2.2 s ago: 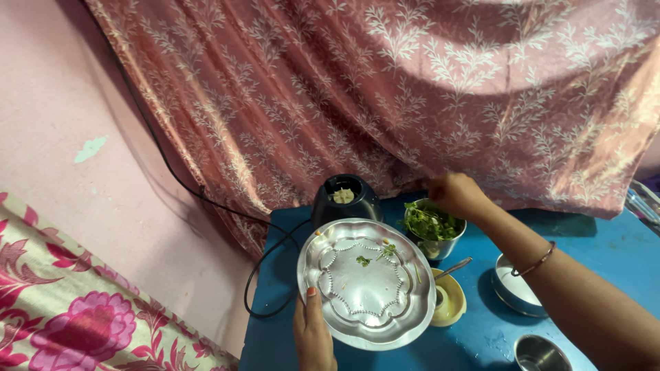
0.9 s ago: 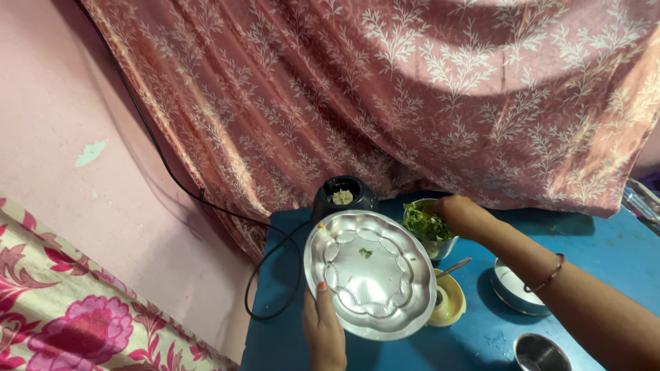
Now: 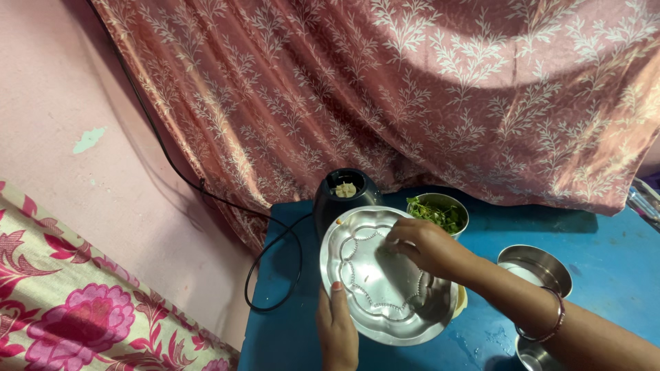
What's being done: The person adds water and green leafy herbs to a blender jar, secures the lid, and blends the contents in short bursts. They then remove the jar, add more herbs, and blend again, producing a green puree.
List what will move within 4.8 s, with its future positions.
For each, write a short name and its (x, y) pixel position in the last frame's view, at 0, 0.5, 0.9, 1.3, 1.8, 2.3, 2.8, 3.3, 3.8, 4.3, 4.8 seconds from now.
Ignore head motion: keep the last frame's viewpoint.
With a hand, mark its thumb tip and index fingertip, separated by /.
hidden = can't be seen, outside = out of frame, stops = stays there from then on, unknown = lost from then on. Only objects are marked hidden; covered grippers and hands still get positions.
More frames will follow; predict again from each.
scalloped steel plate: (388, 276) (380, 287) (393, 325) (421, 326) (560, 279) (637, 273) (607, 270) stops
left hand: (334, 282)/(339, 270) (327, 292)/(333, 285) (330, 319)/(339, 304) (348, 314)/(360, 304) (361, 323)/(368, 301) (341, 322)/(348, 306) (379, 248)/(350, 210) (381, 224)/(354, 190) stops
right hand: (394, 250)/(388, 243) (448, 242)/(443, 234) (585, 271)/(582, 268) (557, 308)/(551, 290) (637, 296)/(620, 285) outside (458, 241)/(453, 227) (436, 227)/(429, 227) (430, 203)/(430, 196) (430, 247)/(420, 232) (450, 209)/(441, 206)

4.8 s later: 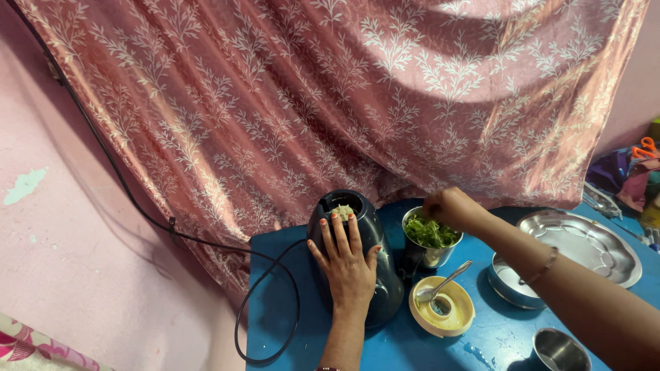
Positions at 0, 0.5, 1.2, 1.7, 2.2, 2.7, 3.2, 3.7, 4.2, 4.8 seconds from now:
steel spoon: (443, 283) (443, 283) (443, 283) (440, 289) (515, 266) (657, 286) stops
cream blender jar lid: (441, 306) (441, 306) (441, 306) (441, 306) (441, 306) (441, 306) (436, 315) (451, 229) (431, 227) (427, 226)
left hand: (379, 244)/(350, 216) (380, 246)/(351, 217) (375, 248)/(348, 219) (374, 246)/(346, 217) (375, 248)/(346, 217) (379, 260)/(353, 226) (431, 346)/(432, 331) (432, 242)/(428, 235) (414, 238)/(407, 224) (419, 241)/(406, 220)
right hand: (433, 215)/(425, 212) (426, 228)/(415, 226) (430, 203)/(422, 198) (453, 279)/(441, 267) (535, 269)/(525, 258) (605, 286)/(628, 276) (549, 307)/(534, 295) (476, 250)/(476, 214) (441, 223)/(440, 207) (440, 233)/(439, 215)

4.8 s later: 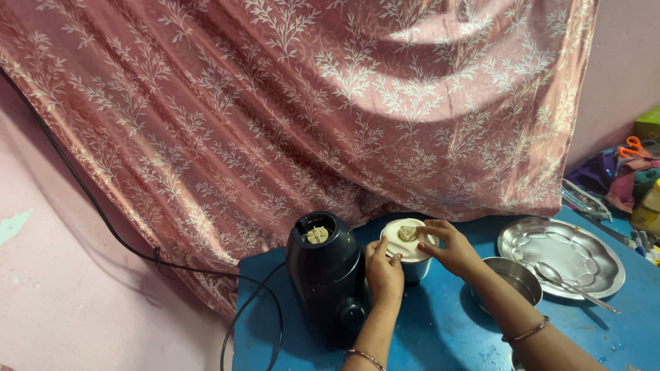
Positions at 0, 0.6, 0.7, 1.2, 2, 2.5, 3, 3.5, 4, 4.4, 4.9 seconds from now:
cream blender jar lid: (406, 239) (406, 238) (407, 242) (412, 247) (287, 176) (289, 187) stops
steel blender jar with black handle: (410, 262) (410, 262) (410, 262) (417, 275) (293, 212) (292, 220) (290, 227) stops
left hand: (399, 255)/(385, 235) (397, 257)/(383, 239) (406, 264)/(385, 240) (415, 283)/(395, 241) (284, 216)/(256, 174) (283, 225)/(258, 181) (278, 229)/(262, 182) (294, 272)/(252, 257) (366, 313)/(340, 299) (359, 310)/(342, 296) (355, 311)/(349, 305)
right hand: (419, 245)/(418, 228) (417, 250)/(415, 232) (418, 250)/(416, 231) (428, 274)/(426, 235) (306, 203)/(298, 166) (301, 216)/(300, 180) (289, 222)/(299, 186) (288, 223)/(291, 172) (285, 222)/(288, 176) (281, 215)/(286, 172) (282, 217)/(288, 172)

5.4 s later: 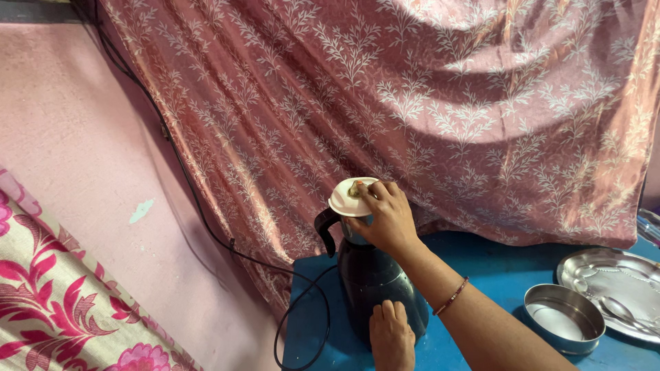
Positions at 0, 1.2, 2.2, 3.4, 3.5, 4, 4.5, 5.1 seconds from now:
cream blender jar lid: (355, 196) (355, 196) (356, 196) (365, 196) stops
steel blender jar with black handle: (356, 226) (356, 226) (356, 226) (366, 226) (365, 228) (367, 229) stops
left hand: (400, 323)/(402, 319) (400, 323)/(401, 319) (415, 322)/(394, 315) (355, 191)/(360, 179) (355, 192)/(360, 181) (355, 192)/(360, 181) (350, 191)/(356, 179) (350, 191)/(355, 179)
right hand: (349, 220)/(357, 185) (349, 220)/(357, 185) (349, 221)/(358, 186) (357, 222)/(361, 186) (357, 221)/(360, 186) (361, 226)/(360, 187) (391, 322)/(391, 304) (394, 340)/(395, 307)

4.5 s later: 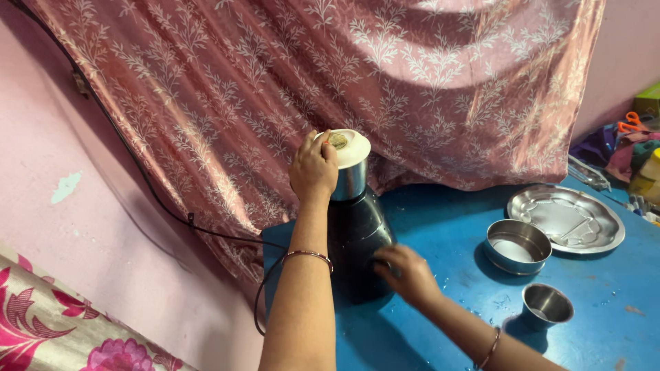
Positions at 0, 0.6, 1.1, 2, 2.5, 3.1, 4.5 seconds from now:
right hand: (378, 269)/(376, 252) (381, 285)/(377, 255) stops

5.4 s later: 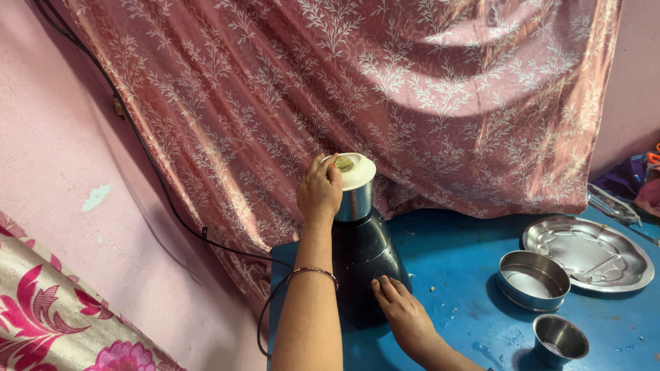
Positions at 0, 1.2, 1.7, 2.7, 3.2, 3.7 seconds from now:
cream blender jar lid: (349, 169) (344, 167) (342, 167) (336, 167) (339, 148) (353, 132)
steel blender jar with black handle: (353, 200) (349, 199) (346, 201) (345, 199) (347, 193) (344, 189)
left hand: (330, 165)/(334, 153) (318, 157)/(313, 151) (311, 162)/(314, 169) (306, 158)/(311, 161) (306, 159)/(306, 150) (306, 158)/(306, 152)
right hand: (396, 309)/(377, 278) (358, 186)/(340, 169) (353, 189)/(335, 162) (353, 181)/(335, 157) (364, 148)/(343, 121) (381, 132)/(371, 110)

